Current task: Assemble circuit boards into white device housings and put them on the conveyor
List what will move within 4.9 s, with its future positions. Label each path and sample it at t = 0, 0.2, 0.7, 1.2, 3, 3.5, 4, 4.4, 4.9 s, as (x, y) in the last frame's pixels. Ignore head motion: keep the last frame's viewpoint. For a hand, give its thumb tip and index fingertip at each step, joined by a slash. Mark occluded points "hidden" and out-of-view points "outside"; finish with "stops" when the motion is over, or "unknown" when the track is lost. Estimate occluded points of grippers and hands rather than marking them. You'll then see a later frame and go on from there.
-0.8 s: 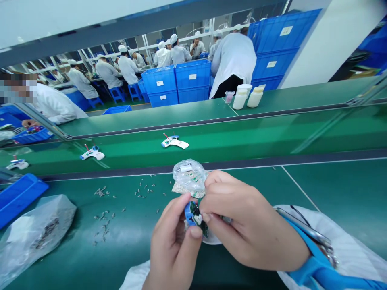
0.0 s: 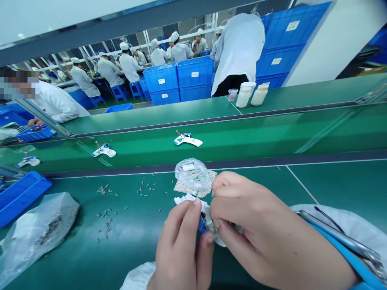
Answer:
white and blue device housing with circuit board: (204, 217) (205, 215) (209, 229) (218, 246) (292, 116) stops
white and blue device housing with circuit board: (188, 140) (188, 140) (188, 140) (188, 140) (210, 170) (219, 234) (220, 232) (219, 235) (213, 225)
left hand: (202, 229)/(200, 202) (204, 232)/(200, 204) (218, 242)/(199, 197) (222, 250)/(215, 223) (182, 188)/(187, 188) (211, 210)/(206, 210) (205, 201)/(199, 214) (206, 217)/(208, 214) (197, 212)/(194, 198)
right hand: (218, 212)/(232, 231) (222, 216)/(234, 238) (219, 218)/(240, 250) (224, 234)/(239, 267) (228, 165)/(222, 162) (228, 203)/(236, 210) (227, 203)/(235, 211) (228, 209)/(232, 215) (215, 201)/(203, 197)

